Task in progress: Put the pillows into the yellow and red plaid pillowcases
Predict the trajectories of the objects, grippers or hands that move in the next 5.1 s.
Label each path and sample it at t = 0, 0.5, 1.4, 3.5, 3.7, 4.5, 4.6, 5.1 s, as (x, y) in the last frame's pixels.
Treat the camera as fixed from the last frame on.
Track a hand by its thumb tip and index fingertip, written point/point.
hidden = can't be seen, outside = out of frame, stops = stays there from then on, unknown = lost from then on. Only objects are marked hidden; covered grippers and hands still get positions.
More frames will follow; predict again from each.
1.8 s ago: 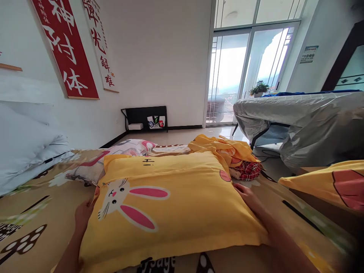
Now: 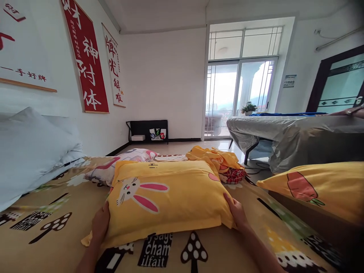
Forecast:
yellow bunny pillow: (168, 199) (175, 208) (177, 224) (174, 203) (157, 210) (170, 205) (172, 208) (175, 215)
left hand: (106, 203)/(109, 212) (88, 199)/(87, 212) (145, 187)/(144, 181) (39, 142)/(38, 157) (39, 137)/(31, 155) unknown
right hand: (224, 194)/(221, 201) (244, 184)/(248, 192) (187, 191)/(184, 182) (271, 114)/(268, 123) (273, 112)/(275, 118) (262, 121)/(268, 132) (254, 130)/(258, 139) (177, 184)/(177, 179)

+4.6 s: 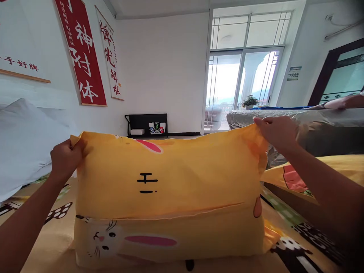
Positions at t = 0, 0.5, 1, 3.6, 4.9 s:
yellow bunny pillow: (169, 197) (173, 204) (173, 204) (178, 204) (173, 230)
left hand: (83, 143)/(80, 151) (166, 175)/(165, 171) (138, 226)/(145, 206) (141, 151)/(139, 146) (92, 209)/(90, 209)
right hand: (255, 121)/(259, 130) (175, 176)/(175, 171) (216, 222)/(209, 202) (196, 154)/(195, 148) (245, 199)/(247, 199)

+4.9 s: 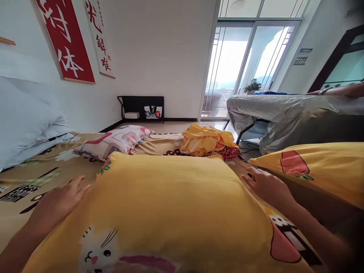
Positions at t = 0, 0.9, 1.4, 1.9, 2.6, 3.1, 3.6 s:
yellow bunny pillow: (171, 212) (171, 204) (172, 200) (170, 193) (170, 187) stops
right hand: (243, 182)/(245, 182) (189, 159)/(190, 162) (207, 163)/(206, 169) (216, 161)/(218, 160) (178, 159)/(179, 164) (189, 158)/(189, 162) (200, 158)/(200, 164)

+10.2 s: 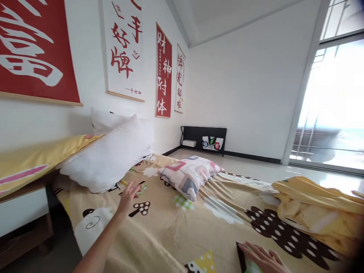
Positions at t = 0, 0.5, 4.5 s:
red plaid pillowcase: hidden outside (311, 262)
left hand: (139, 186)/(137, 181) (205, 203)/(203, 205) (201, 190)/(197, 186)
right hand: (249, 267)/(236, 243) outside/(254, 261) outside

